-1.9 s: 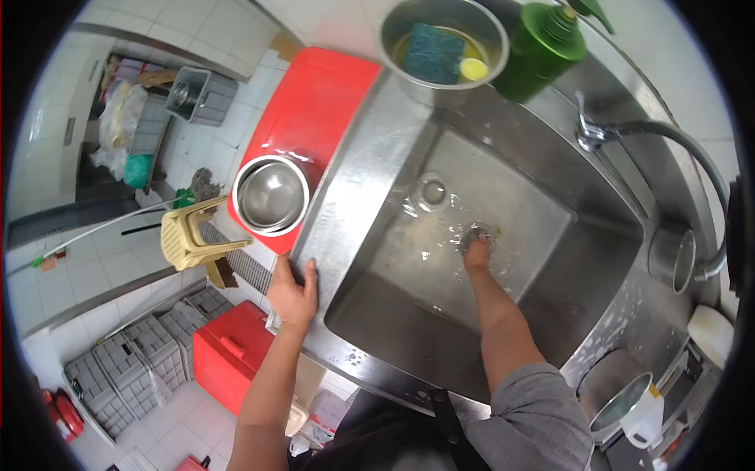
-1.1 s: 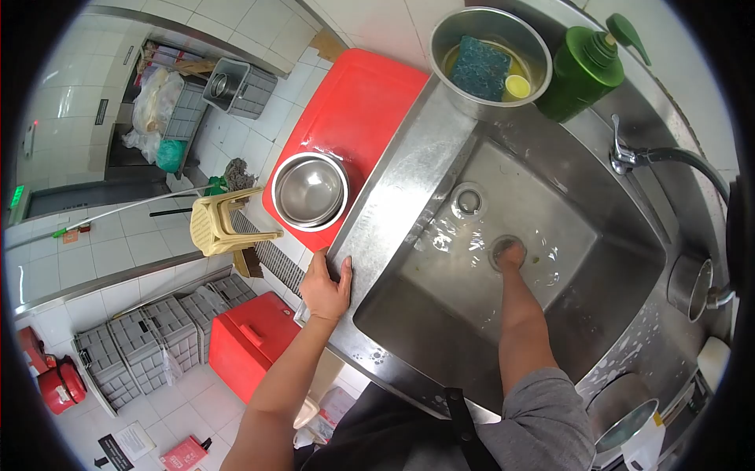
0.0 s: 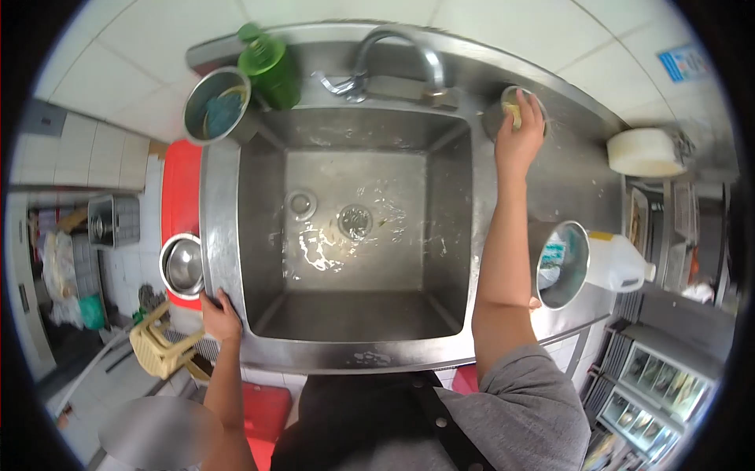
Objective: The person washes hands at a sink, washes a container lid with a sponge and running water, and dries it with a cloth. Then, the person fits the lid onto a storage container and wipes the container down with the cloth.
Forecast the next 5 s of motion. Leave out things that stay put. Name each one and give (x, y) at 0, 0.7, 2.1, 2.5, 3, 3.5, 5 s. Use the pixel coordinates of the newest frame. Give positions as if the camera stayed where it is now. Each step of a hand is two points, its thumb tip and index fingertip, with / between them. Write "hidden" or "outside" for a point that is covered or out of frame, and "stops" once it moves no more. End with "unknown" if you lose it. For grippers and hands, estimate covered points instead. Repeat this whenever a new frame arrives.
left hand: (219, 290)/(201, 289) (218, 288)/(206, 291) (219, 287)/(206, 289) (219, 289)/(209, 292) (219, 289)/(205, 291) (220, 292)/(202, 291) (353, 237)/(358, 237)
right hand: (512, 112)/(516, 95) (350, 225)/(351, 225) (352, 220)/(355, 222) (356, 218)/(357, 217) (529, 115)/(529, 112) (380, 182)/(393, 162) (421, 108)/(409, 96)

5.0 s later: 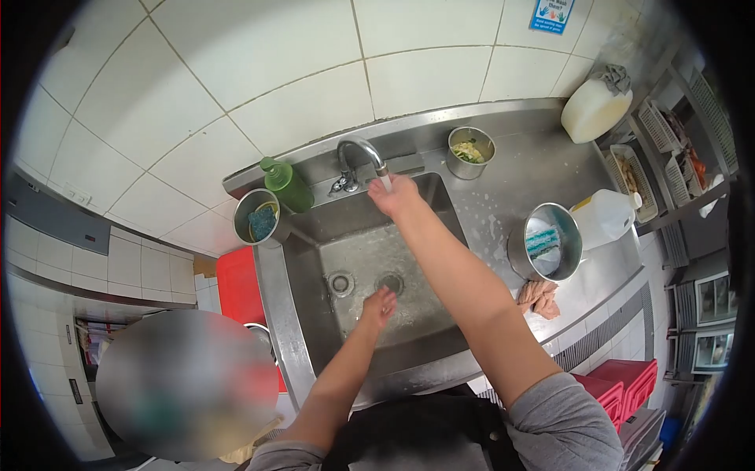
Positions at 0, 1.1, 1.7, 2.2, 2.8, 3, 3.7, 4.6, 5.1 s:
pink container lid: (613, 403) (613, 403) (613, 403) (613, 403) (613, 403) (613, 403) (613, 403) (613, 403) (556, 446)
pink storage container with bagged food: (593, 396) (593, 396) (593, 396) (593, 396) (593, 396) (593, 396) (593, 396) (593, 396) (539, 428)
left hand: (383, 289)/(388, 289) (396, 178)/(405, 187) (318, 176)/(327, 186) (342, 212)/(341, 215) (527, 333)/(526, 326) (569, 334)/(568, 328) (550, 347)/(547, 344) (596, 380)/(591, 374) (588, 419)/(587, 411)
right hand: (390, 178)/(380, 173) (560, 284)/(585, 283) (546, 260)/(578, 252) (537, 345)/(566, 331) (545, 348)/(554, 328) (571, 371)/(578, 358) (579, 419)/(580, 417) (566, 435)/(565, 429) (518, 465)/(510, 461)

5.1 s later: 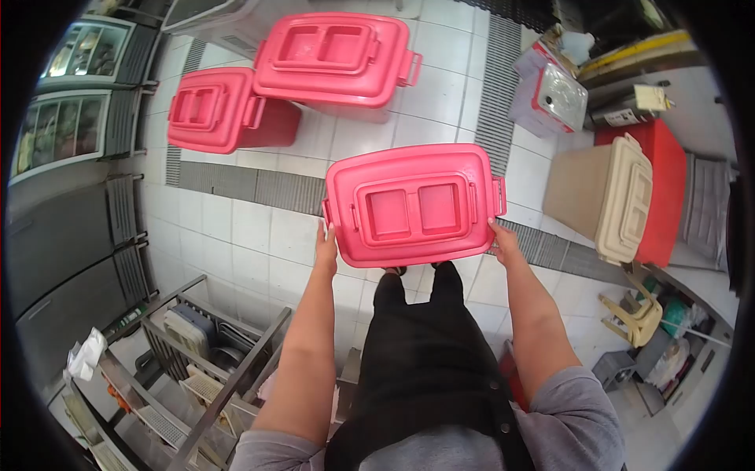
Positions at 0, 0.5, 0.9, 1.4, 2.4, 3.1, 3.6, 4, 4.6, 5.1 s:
pink container lid: (412, 205) (435, 220) (421, 223) (353, 381) (472, 470) (458, 434) stops
pink storage container with bagged food: (413, 218) (434, 232) (425, 211) stops
peach cleaning cloth: (391, 460) (391, 460) (391, 460) (391, 460) (391, 460) (391, 460) outside outside outside outside
left hand: (333, 222)/(326, 220) (345, 229)/(354, 239) (334, 248)/(352, 249) (325, 470)/(321, 445) outside (473, 443)/(477, 438) outside outside outside outside
right hand: (488, 220)/(488, 224) (510, 233)/(510, 241) (513, 249)/(506, 269) (429, 322)/(426, 317) (503, 263)/(508, 256) outside outside outside outside outside

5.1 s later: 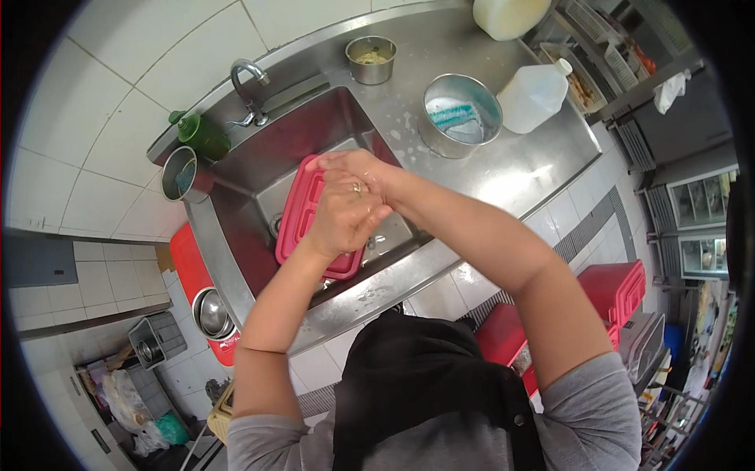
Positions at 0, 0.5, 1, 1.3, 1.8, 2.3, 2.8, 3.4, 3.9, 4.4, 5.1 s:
pink storage container with bagged food: (507, 341) (507, 341) (507, 341) (507, 341) (507, 341) (532, 367) (499, 417) outside outside outside outside
peach cleaning cloth: (357, 194) (484, 319) (529, 366) (492, 419) (480, 388) (489, 389) (421, 411) outside outside outside outside
left hand: (394, 212)/(368, 214) (399, 231)/(412, 219) (386, 221)/(392, 198) (550, 278)/(546, 273) (563, 315)/(553, 304) (570, 316)/(559, 313) (552, 398)/(542, 391) outside outside outside outside
right hand: (326, 155)/(314, 163) (356, 196)/(353, 192) (548, 355)/(550, 354) (515, 422)/(507, 423) (505, 393)/(488, 403) (509, 398)/(501, 395) (443, 428)/(439, 419) outside outside outside outside

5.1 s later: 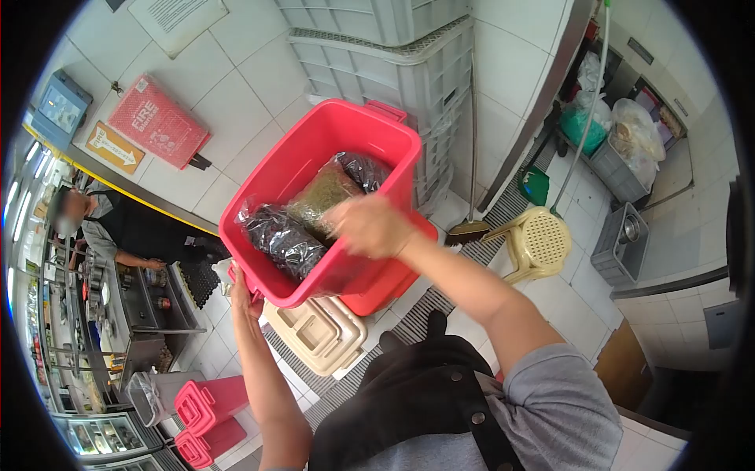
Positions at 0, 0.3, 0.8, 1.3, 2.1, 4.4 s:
pink storage container with bagged food: (322, 203) (319, 205) (358, 197) (360, 183) (328, 193) (285, 223)
peach cleaning cloth: (352, 221) (411, 162) (409, 211) (396, 193) (394, 233) (364, 169)
left hand: (234, 263)/(251, 260) (237, 262)/(214, 265) (381, 222)/(372, 204) (383, 198)/(374, 183) (294, 237)/(273, 226) (246, 148)/(233, 151)
right hand: (347, 241)/(336, 230) (391, 200)/(407, 183) (406, 211)/(412, 197) (393, 206)/(404, 190) (390, 222)/(394, 217) (355, 164)/(366, 160)

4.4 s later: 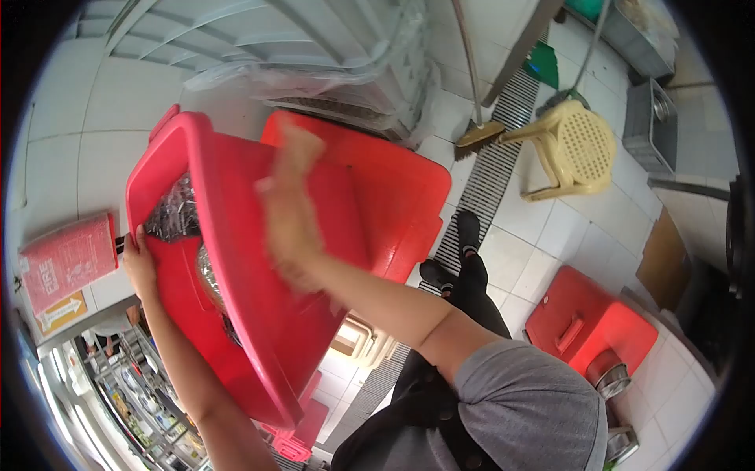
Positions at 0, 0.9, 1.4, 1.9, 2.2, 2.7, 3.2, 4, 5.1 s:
pink storage container with bagged food: (245, 265) (268, 270) (269, 267) (267, 268) (267, 266) (247, 276) (228, 314) (214, 338) (209, 201)
peach cleaning cloth: (293, 177) (400, 190) (346, 174) (351, 199) (327, 175) (374, 264) (319, 153) (367, 331) (350, 177)
left hand: (139, 228)/(134, 235) (167, 192)/(160, 202) (178, 175)/(168, 191) (181, 173)/(171, 189) (180, 175)/(166, 189) (177, 182)/(165, 190) (193, 352)/(148, 341) (218, 394)/(200, 383) (146, 292)/(153, 285)
right hand: (270, 185)/(291, 153) (381, 190)/(356, 175) (289, 155)/(279, 163) (319, 198)/(300, 195) (348, 245)/(335, 211) (302, 181)/(278, 184) (303, 226)/(297, 173) (349, 264)/(325, 228) (363, 193)/(360, 196)

